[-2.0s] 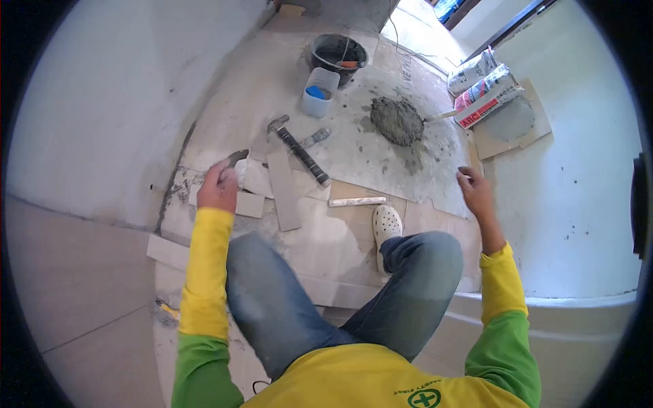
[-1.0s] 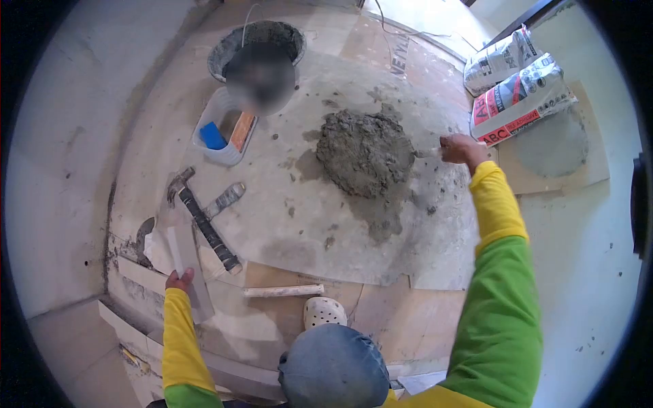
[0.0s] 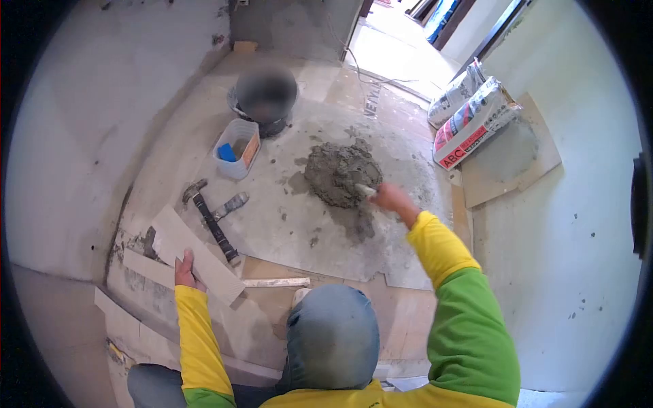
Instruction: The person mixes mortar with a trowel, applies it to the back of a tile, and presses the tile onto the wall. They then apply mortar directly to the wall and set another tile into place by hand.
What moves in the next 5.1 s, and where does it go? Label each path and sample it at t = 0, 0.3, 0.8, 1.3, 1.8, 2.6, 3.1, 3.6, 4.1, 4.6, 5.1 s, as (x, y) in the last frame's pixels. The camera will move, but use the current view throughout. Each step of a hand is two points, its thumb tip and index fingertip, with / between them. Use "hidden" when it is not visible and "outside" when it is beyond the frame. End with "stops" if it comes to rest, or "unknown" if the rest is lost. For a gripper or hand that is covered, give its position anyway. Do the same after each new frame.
long beige tile strip: (198, 255) (188, 262) (191, 243) (176, 263) (167, 282) (162, 268) (161, 256) (153, 263) (147, 274) stops
wooden-handled trowel: (361, 189) (384, 151) (335, 195) (332, 193) (363, 145) (352, 203) (337, 184) (332, 186) stops
translucent plastic water container with blue item inside: (237, 149) (237, 149) (237, 149) (237, 149) (237, 149) (237, 149) (237, 149) (235, 150) (292, 172) (375, 186) (340, 154)
left hand: (186, 248)/(184, 241) (176, 254)/(175, 247) (181, 236)/(181, 233) (166, 253)/(168, 250) (152, 275)/(154, 271) (150, 259)/(150, 251) (147, 249)/(150, 244) (140, 258)/(145, 251) (133, 269)/(139, 262) stops
right hand: (370, 194)/(380, 193) (398, 148)/(407, 148) (334, 212)/(341, 210) (339, 206)/(346, 205) (368, 152)/(371, 147) (369, 216)/(369, 211) (342, 187)/(350, 190) (231, 169)/(230, 148) (284, 170)/(285, 163) (364, 174)/(372, 170) (342, 160)/(346, 152)

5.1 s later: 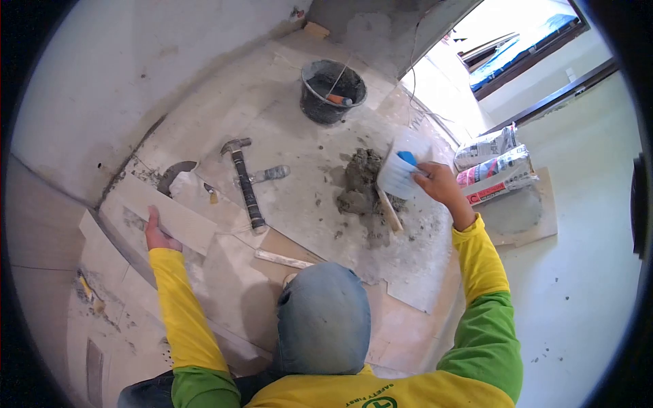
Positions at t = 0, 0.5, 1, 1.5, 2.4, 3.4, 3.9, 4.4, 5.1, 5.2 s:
long beige tile strip: (165, 216) (163, 216) (175, 207) (173, 213) (169, 205) (130, 244) (122, 256) (114, 229) (125, 226) (125, 226)
wooden-handled trowel: (383, 196) (383, 196) (400, 206) (368, 204) (417, 217) (394, 214) (419, 222) (403, 197) (419, 205) (421, 219)
translucent plastic water container with blue item inside: (403, 166) (300, 134) stops
left hand: (151, 203)/(159, 200) (150, 205)/(153, 201) (159, 194)/(167, 189) (158, 197)/(167, 193) (154, 191)/(164, 186) (126, 232)/(125, 222) (117, 246)/(116, 238) (108, 217)/(109, 208) (120, 210)/(121, 202) (122, 214)/(121, 205)
right hand: (416, 173)/(418, 167) (306, 146)/(308, 135) (404, 229)/(409, 229) (361, 216)/(355, 221) (410, 239)/(420, 224) (394, 241)/(400, 224) (416, 236)/(413, 241) (406, 222)/(406, 212) (413, 241)/(423, 220) (418, 242)/(424, 229)

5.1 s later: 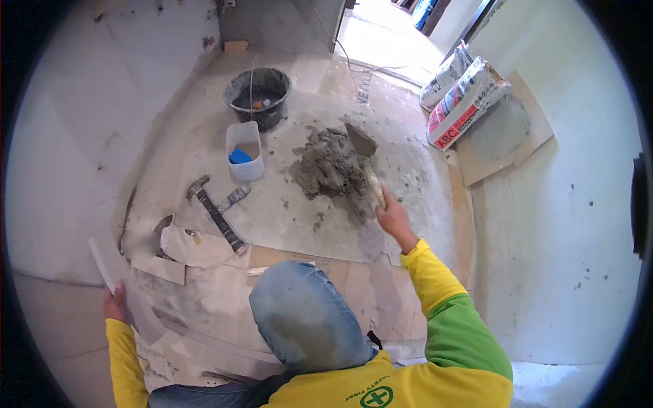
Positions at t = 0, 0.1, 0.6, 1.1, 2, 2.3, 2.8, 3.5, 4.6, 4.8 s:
long beige tile strip: (127, 291) (127, 290) (121, 313) (122, 313) (124, 294) (126, 307) (130, 265) (242, 221) (251, 216) (257, 216)
wooden-handled trowel: (368, 168) (384, 181) (356, 143) (354, 174) (347, 178) (373, 173) (372, 203) (345, 190) (365, 206) (345, 203)
left hand: (117, 280)/(118, 274) (120, 283)/(120, 276) (114, 304)/(112, 300) (112, 306)/(112, 300) (112, 289)/(112, 282) (112, 295)/(114, 289) (120, 257)/(121, 250) (223, 209)/(234, 207) (235, 203)/(239, 203) (239, 203)/(244, 201)
right hand: (382, 206)/(384, 181) (393, 204)/(395, 189) (359, 152)/(360, 157) (386, 199)/(371, 175) (348, 182)/(361, 186) (384, 184)/(385, 182) (387, 228)/(388, 224) (371, 196)/(366, 202) (371, 229)/(373, 217) (354, 220)/(355, 217)

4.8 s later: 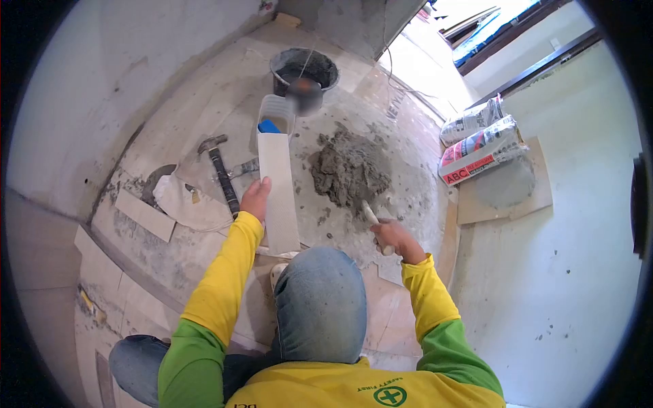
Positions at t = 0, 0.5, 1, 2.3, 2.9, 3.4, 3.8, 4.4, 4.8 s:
long beige tile strip: (279, 194) (280, 193) (284, 192) (278, 179) (253, 175) (244, 173) (250, 179) (271, 178) (263, 178)
wooden-handled trowel: (366, 208) (357, 185) (306, 178) (345, 184) (364, 196) (373, 183) (370, 196) (322, 193) (317, 199)
left hand: (266, 176)/(268, 175) (267, 173)/(272, 174) (269, 168)/(270, 171) (256, 156)/(260, 156) (229, 152)/(233, 151) (219, 148)/(225, 150) (229, 156)/(232, 158) (247, 161)/(254, 158) (238, 160)/(244, 156)
right hand: (371, 226)/(371, 223) (370, 232)/(364, 214) (321, 230)/(324, 203) (358, 234)/(365, 206) (374, 229)/(380, 208) (386, 195)/(388, 193) (392, 216)/(388, 220) (339, 241)/(345, 218) (339, 239)/(340, 221)

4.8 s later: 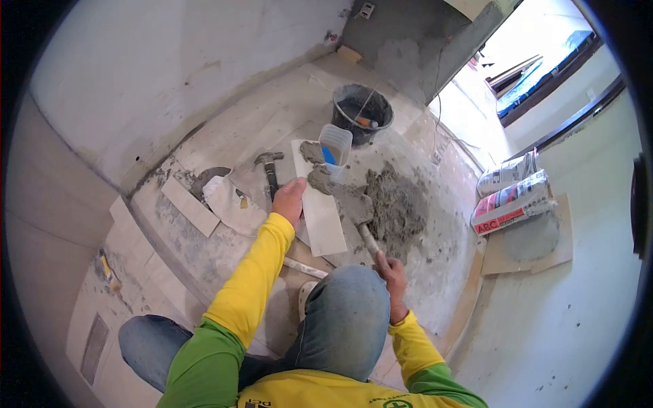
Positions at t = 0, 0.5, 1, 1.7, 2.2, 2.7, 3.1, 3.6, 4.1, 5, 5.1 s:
long beige tile strip: (318, 198) (315, 192) (316, 198) (323, 201) (307, 186) (302, 187) (304, 191) (310, 191) (295, 175) (282, 182) (284, 182)
wooden-handled trowel: (362, 226) (408, 252) (392, 238) (369, 235) (402, 242) (404, 232) (401, 232) (364, 240) (401, 248) (408, 235) (406, 233)
left hand: (299, 177)/(304, 175) (299, 172)/(307, 171) (301, 178)/(308, 178) (306, 180)/(312, 179) (285, 167)/(294, 165) (285, 170)/(290, 167) (286, 173)/(292, 172) (293, 172)/(299, 172) (285, 164)/(290, 166) (267, 169)/(269, 171) (269, 169)/(271, 171)
right hand: (374, 266)/(379, 249) (419, 269)/(415, 270) (406, 254)/(397, 256) (383, 280)/(391, 258) (407, 276)/(413, 259) (425, 251)/(425, 247) (414, 263)/(406, 262) (386, 281)/(391, 260) (405, 284)/(413, 267) (422, 245)/(419, 252) (424, 247)/(419, 253)

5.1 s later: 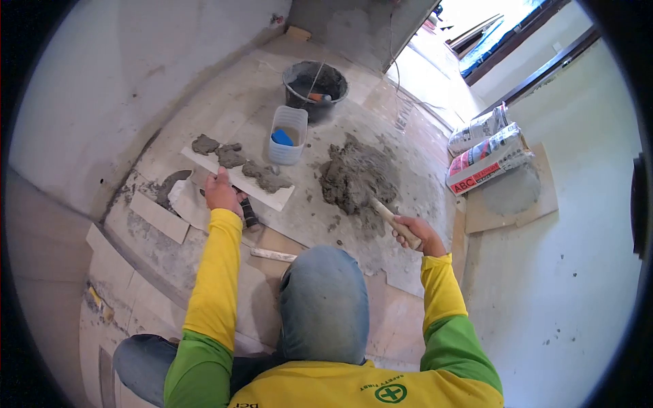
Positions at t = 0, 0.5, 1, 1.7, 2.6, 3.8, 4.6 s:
long beige tile strip: (239, 173) (240, 174) (241, 171) (272, 179) (245, 162) (105, 282) (109, 268)
wooden-handled trowel: (375, 204) (348, 205) (368, 202) (338, 177) (373, 213) hidden hidden
left hand: (221, 164)/(224, 165) (222, 164)/(226, 165) (220, 162)/(225, 163) (251, 166)/(257, 164) (223, 145)/(230, 146) (97, 279)/(100, 280) (101, 263)/(103, 265)
right hand: (397, 216)/(393, 222) (374, 248)/(373, 226) (392, 240)/(390, 223) (357, 225)/(360, 203) (385, 235)/(384, 228) (167, 311)/(151, 284) (170, 318)/(161, 285)

